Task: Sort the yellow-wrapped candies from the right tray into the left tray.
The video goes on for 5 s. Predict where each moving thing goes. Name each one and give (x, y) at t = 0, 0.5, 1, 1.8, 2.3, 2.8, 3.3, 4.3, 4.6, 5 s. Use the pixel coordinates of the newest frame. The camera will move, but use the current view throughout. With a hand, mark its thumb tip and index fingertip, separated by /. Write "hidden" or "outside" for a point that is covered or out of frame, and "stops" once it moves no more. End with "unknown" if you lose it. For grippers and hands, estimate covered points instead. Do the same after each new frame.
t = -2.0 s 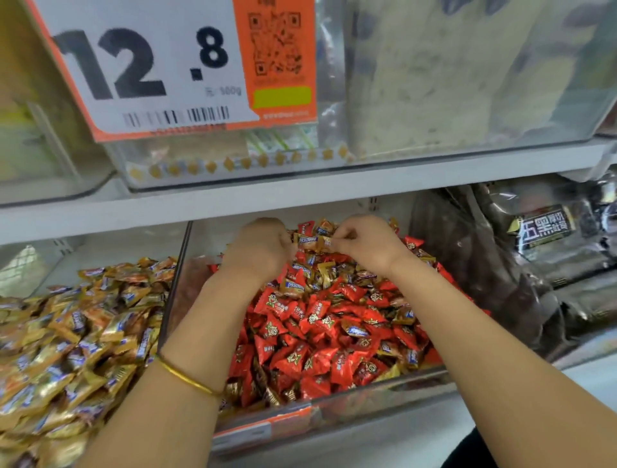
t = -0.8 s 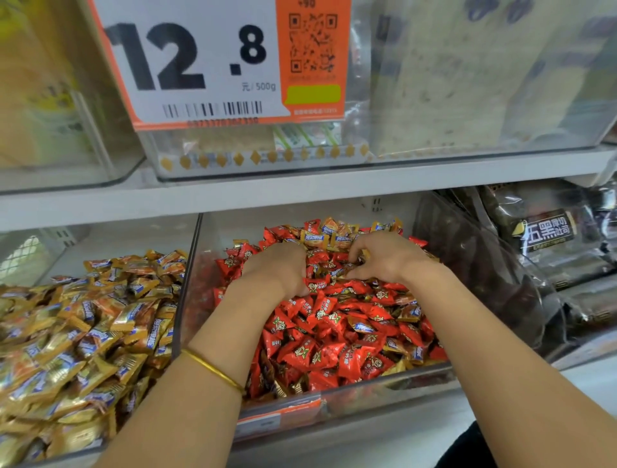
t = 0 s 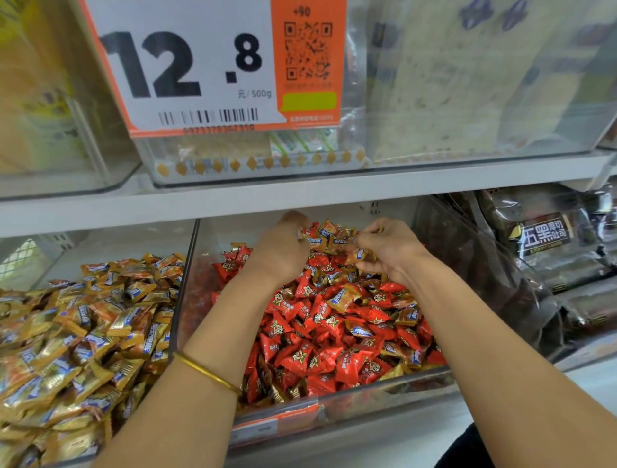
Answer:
bunch of yellow-wrapped candies: (361, 254) (353, 276) (355, 262) (367, 244) (333, 231) (332, 243) (330, 250) hidden hidden hidden
bunch of yellow-wrapped candies: (307, 238) hidden hidden (321, 260) (292, 233) (299, 242) (302, 252) hidden hidden hidden
left hand: (301, 236)/(308, 224) (290, 264)/(287, 273) (316, 264)/(333, 267) (302, 250)/(303, 266) (276, 228)/(288, 218) (300, 246)/(306, 238) (288, 246)/(296, 246) (6, 271)/(13, 229) (201, 282)/(238, 241) (369, 321)/(377, 309)
right hand: (353, 240)/(357, 236) (333, 310)/(332, 296) (342, 279)/(331, 272) (354, 232)/(356, 226) (314, 241)/(324, 232) (322, 251)/(310, 245) (313, 259)/(313, 250) (90, 243)/(147, 222) (288, 251)/(274, 233) (424, 299)/(412, 296)

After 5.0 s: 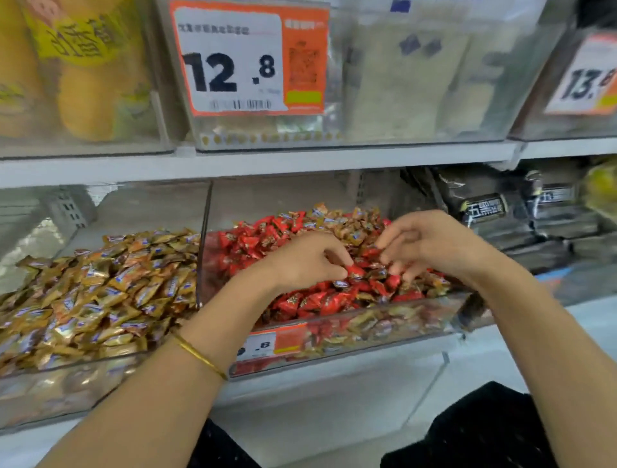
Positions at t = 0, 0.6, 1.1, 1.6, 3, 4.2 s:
bunch of yellow-wrapped candies: hidden hidden hidden hidden (346, 241) (349, 295)
bunch of yellow-wrapped candies: hidden hidden hidden hidden (389, 253) (390, 284)
left hand: (348, 271)/(354, 264) (283, 252)/(285, 242) (326, 279)/(327, 268) (337, 255)/(322, 249) (339, 236)/(344, 225) (358, 304)/(361, 290)
right hand: (390, 254)/(381, 252) (379, 263)/(364, 257) (350, 270)/(358, 264) (378, 238)/(372, 240) (383, 244)/(393, 252) (380, 306)/(369, 290)

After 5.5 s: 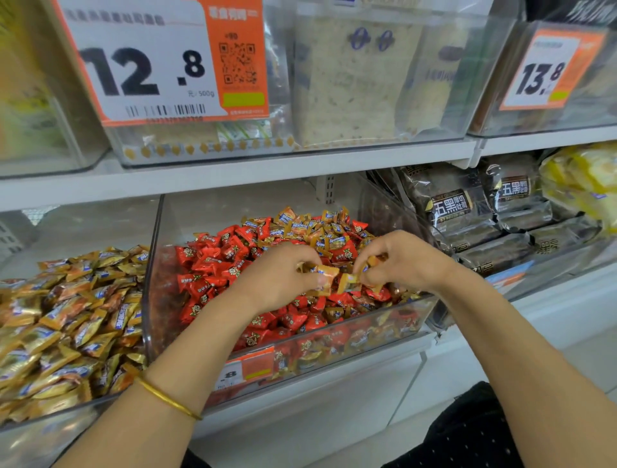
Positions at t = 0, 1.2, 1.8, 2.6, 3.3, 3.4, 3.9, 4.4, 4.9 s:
bunch of yellow-wrapped candies: hidden hidden hidden hidden (296, 223) (293, 218) (283, 250) (293, 233) (297, 240)
bunch of yellow-wrapped candies: hidden hidden hidden (363, 229) (352, 235) (362, 233) (353, 229) (345, 226) (350, 233)
left hand: (328, 274)/(325, 267) (183, 235)/(210, 220) (323, 256)/(351, 233) (303, 244)/(311, 225) (299, 230)/(300, 222) (298, 226)/(303, 217) (296, 266)/(300, 259) (296, 215)/(292, 221) (324, 213)/(314, 221)
right hand: (359, 277)/(353, 277) (283, 236)/(253, 235) (352, 260)/(354, 247) (348, 239)/(341, 240) (356, 223)/(355, 223) (360, 216)/(349, 215) (335, 239)/(336, 243) (341, 221)/(345, 215) (336, 219)/(345, 221)

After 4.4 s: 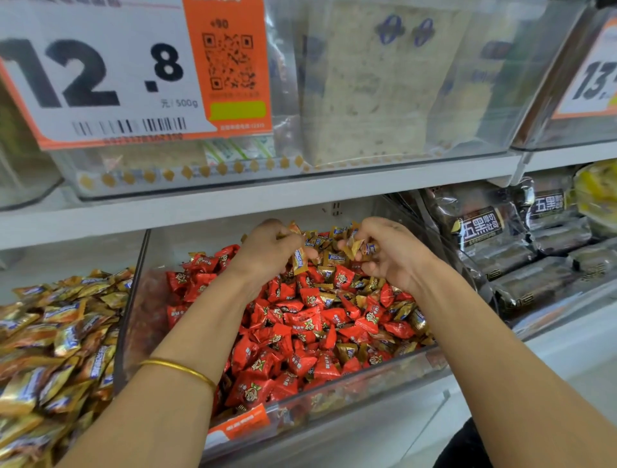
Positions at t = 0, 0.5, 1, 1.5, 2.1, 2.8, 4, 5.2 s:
bunch of yellow-wrapped candies: (299, 257) (303, 265) (308, 272) (313, 280) (319, 280) (276, 290) hidden hidden
bunch of yellow-wrapped candies: (358, 248) (364, 256) (362, 257) (360, 258) (354, 268) (310, 257) hidden hidden
left hand: (302, 236)/(298, 243) (334, 235)/(323, 243) (328, 277)/(328, 278) (328, 256)/(317, 255) (329, 288)/(325, 292) (273, 260)/(269, 269) (382, 310)/(399, 291) (345, 313)/(351, 278)
right hand: (354, 242)/(359, 237) (347, 240)/(358, 242) (347, 282)/(342, 269) (365, 260)/(346, 252) (356, 261)/(352, 265) (318, 249)/(315, 252) (430, 295)/(413, 296) (358, 310)/(347, 273)

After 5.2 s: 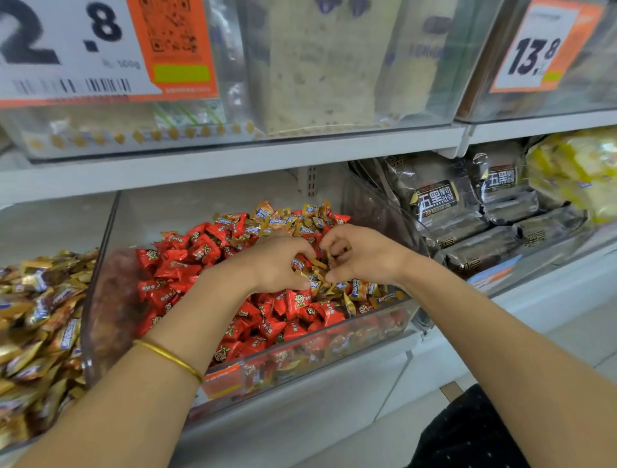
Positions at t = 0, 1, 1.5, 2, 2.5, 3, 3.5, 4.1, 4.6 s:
bunch of yellow-wrapped candies: (303, 267) (282, 237) (276, 241) (285, 247) (293, 252) (301, 257) (306, 263) (270, 237) outside
bunch of yellow-wrapped candies: (333, 262) (343, 249) (313, 273) (330, 244) (342, 244) (347, 242) (350, 240) (333, 234) outside
left hand: (313, 283)/(320, 251) (287, 243)/(278, 237) (273, 233)/(288, 231) (306, 271)/(294, 244) (316, 284)/(316, 249) (308, 260)/(309, 254) (318, 276)/(315, 262) (275, 229)/(270, 220) outside
right hand: (324, 279)/(315, 247) (339, 258)/(327, 246) (299, 291)/(293, 272) (323, 245)/(335, 242) (335, 239)/(345, 233) (338, 233)/(345, 228) (339, 234)/(347, 227) (325, 228)/(334, 219) outside

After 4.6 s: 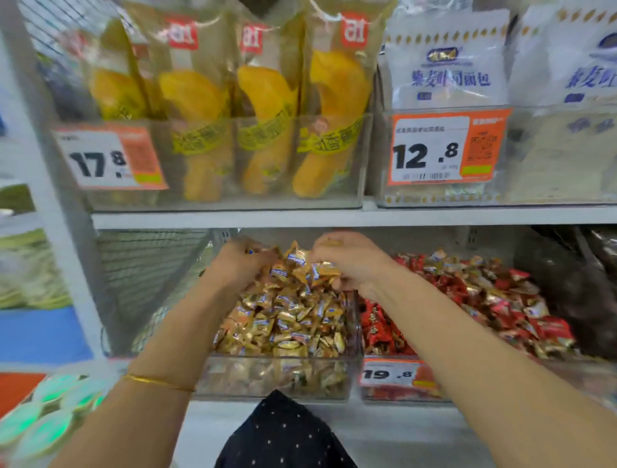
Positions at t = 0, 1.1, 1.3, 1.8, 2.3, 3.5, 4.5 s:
bunch of yellow-wrapped candies: hidden hidden hidden (478, 325) (488, 289) (468, 313) (468, 310)
bunch of yellow-wrapped candies: hidden hidden hidden (527, 336) (536, 300) (543, 320) (529, 321)
left hand: (278, 248)/(280, 254) (481, 338)/(481, 329) (488, 329)/(487, 323) (483, 321)/(484, 311) (477, 286)/(474, 287) (467, 312)/(476, 302) (474, 323)/(475, 300)
right hand: (305, 257)/(312, 250) (528, 360)/(505, 333) (516, 354)/(498, 335) (530, 339)/(510, 329) (537, 305)/(531, 297) (524, 295)/(519, 298) (516, 340)/(510, 329)

